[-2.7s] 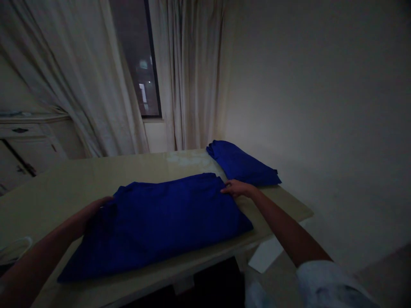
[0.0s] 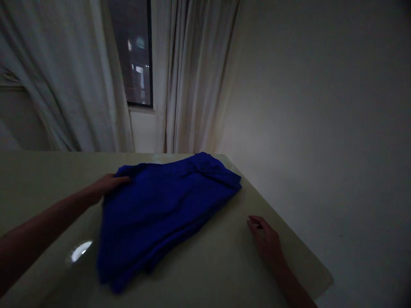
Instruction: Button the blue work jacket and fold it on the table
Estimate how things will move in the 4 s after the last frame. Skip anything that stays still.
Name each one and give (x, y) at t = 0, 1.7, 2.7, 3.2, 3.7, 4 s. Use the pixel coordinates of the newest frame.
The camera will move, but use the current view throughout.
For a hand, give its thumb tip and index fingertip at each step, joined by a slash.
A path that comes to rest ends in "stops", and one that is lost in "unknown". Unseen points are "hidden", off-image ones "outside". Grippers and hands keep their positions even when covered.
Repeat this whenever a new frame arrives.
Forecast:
blue work jacket with reflective stripes: (161, 208) hidden (164, 246) (162, 214) (168, 257) (161, 244)
blue work trousers: (157, 252) hidden outside stops
right hand: (248, 222)/(246, 218) (241, 223)/(241, 222) (223, 206)/(221, 188) (243, 216)/(237, 216) (215, 196)/(221, 192) (208, 190)/(208, 189)

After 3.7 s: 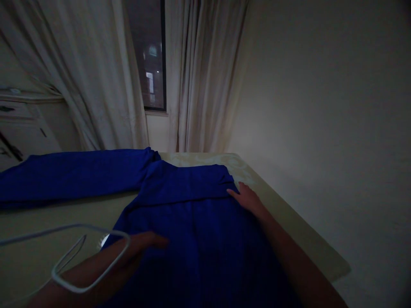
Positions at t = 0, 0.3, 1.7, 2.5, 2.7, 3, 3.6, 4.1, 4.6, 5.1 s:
blue work jacket with reflective stripes: (196, 235) (190, 225) (197, 239) (181, 219) (183, 222) (183, 222) (184, 228) (196, 237) (194, 250) (190, 248)
right hand: (231, 189)/(236, 186) (225, 184)/(224, 183) (285, 184)/(289, 180) (189, 152)/(188, 145) (184, 168)/(183, 158) (186, 182)/(183, 172) (191, 179)/(188, 176) (193, 209)/(191, 206) outside outside

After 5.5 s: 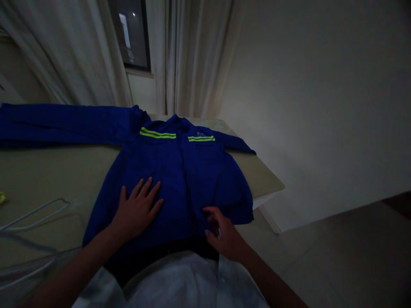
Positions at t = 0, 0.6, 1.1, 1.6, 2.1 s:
blue work jacket with reflective stripes: (178, 184) (178, 184) (179, 167) (184, 169) (181, 186)
left hand: (159, 200)/(159, 183) (183, 149)/(182, 142) (183, 147)/(180, 142) (179, 147)/(179, 144) (178, 154)/(182, 154)
right hand: (207, 232)/(206, 210) (186, 143)/(185, 138) (183, 123)/(187, 118) (189, 132)/(190, 131) (176, 151)/(173, 149)

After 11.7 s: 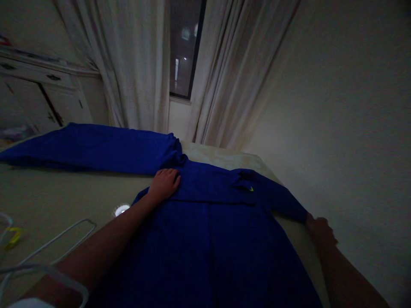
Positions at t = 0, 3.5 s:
blue work jacket with reflective stripes: (209, 231) (183, 212)
left hand: (180, 177)/(178, 175) (136, 195)/(127, 197)
right hand: (305, 213)/(318, 217) (219, 237)/(208, 216)

